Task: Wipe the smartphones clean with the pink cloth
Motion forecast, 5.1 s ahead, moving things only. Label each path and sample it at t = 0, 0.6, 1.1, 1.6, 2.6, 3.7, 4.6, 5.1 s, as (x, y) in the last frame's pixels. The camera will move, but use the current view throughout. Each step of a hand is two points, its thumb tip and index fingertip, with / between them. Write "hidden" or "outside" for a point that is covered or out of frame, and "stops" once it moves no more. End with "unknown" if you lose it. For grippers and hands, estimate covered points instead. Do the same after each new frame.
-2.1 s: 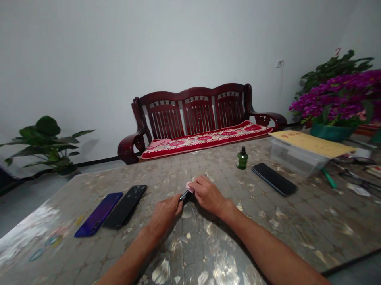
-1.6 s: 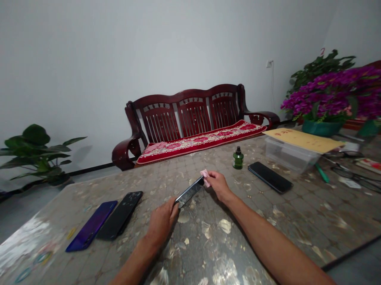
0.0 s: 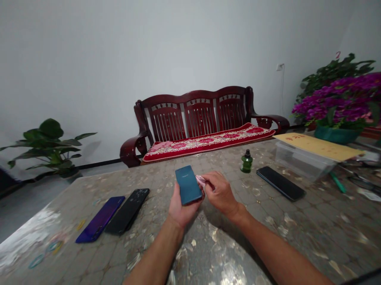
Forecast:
teal blue smartphone: (188, 184) (185, 187) (185, 186) (189, 189) (197, 208) (196, 201) stops
small pink cloth: (201, 180) (189, 191) (188, 194) (204, 180) (204, 190) (207, 191) (200, 195) (199, 195)
left hand: (179, 181)/(193, 178) (177, 184)/(190, 178) (177, 184)/(193, 179) (186, 185)/(193, 187) (199, 208)/(198, 195) (188, 216)/(189, 198) (186, 215)/(182, 199) (186, 215)/(183, 199)
right hand: (208, 182)/(199, 180) (195, 196)/(184, 192) (194, 199)/(184, 196) (210, 182)/(202, 179) (208, 190)/(203, 192) (208, 190)/(205, 193) (205, 195)/(201, 198) (204, 194)/(199, 200)

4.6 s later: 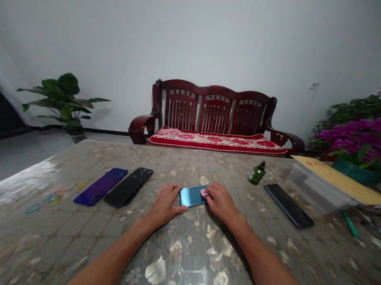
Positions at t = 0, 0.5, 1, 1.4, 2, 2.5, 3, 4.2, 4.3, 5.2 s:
small pink cloth: (204, 192) (203, 192) (205, 189) (198, 191) (198, 190) (203, 187) (198, 188) (194, 198) (198, 195) (199, 200)
right hand: (208, 194)/(204, 195) (208, 193)/(202, 197) (208, 191)/(205, 191) (202, 191)/(197, 193) (204, 191)/(197, 191) (206, 188)/(200, 192) (200, 189)/(195, 192) (198, 198)/(191, 203) (201, 196)/(194, 200) (206, 201)/(199, 206)

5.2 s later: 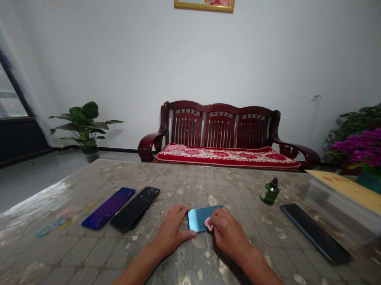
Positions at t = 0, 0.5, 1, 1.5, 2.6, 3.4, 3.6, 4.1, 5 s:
small pink cloth: (209, 224) (207, 227) (218, 218) (218, 216) (213, 211) (197, 216) (204, 209) (211, 212) (221, 209)
left hand: (194, 235)/(192, 212) (194, 235)/(192, 213) (193, 233)/(192, 212) (194, 233)/(192, 213) (195, 233)/(192, 212) (196, 235)/(193, 213) (196, 235)/(192, 213) (196, 233)/(193, 213) (196, 232)/(199, 217)
right hand: (216, 224)/(209, 231) (215, 227)/(207, 233) (222, 217)/(217, 222) (225, 216)/(217, 219) (217, 213)/(209, 215) (204, 214)/(197, 218) (209, 210)/(201, 214) (213, 214)/(208, 219) (227, 210)/(218, 210)

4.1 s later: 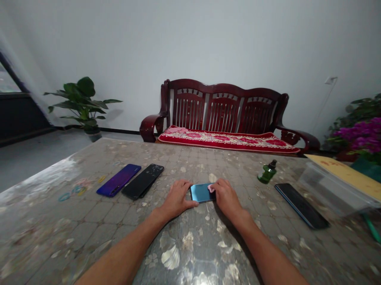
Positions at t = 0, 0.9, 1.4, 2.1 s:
small pink cloth: (211, 188) (220, 186) (225, 175) (226, 175)
left hand: (197, 203)/(194, 188) (197, 202)/(200, 191) (197, 191)/(196, 191) (195, 189)/(195, 191)
right hand: (213, 189)/(208, 193) (226, 186)/(218, 186) (231, 179)/(222, 174) (230, 178)/(223, 175)

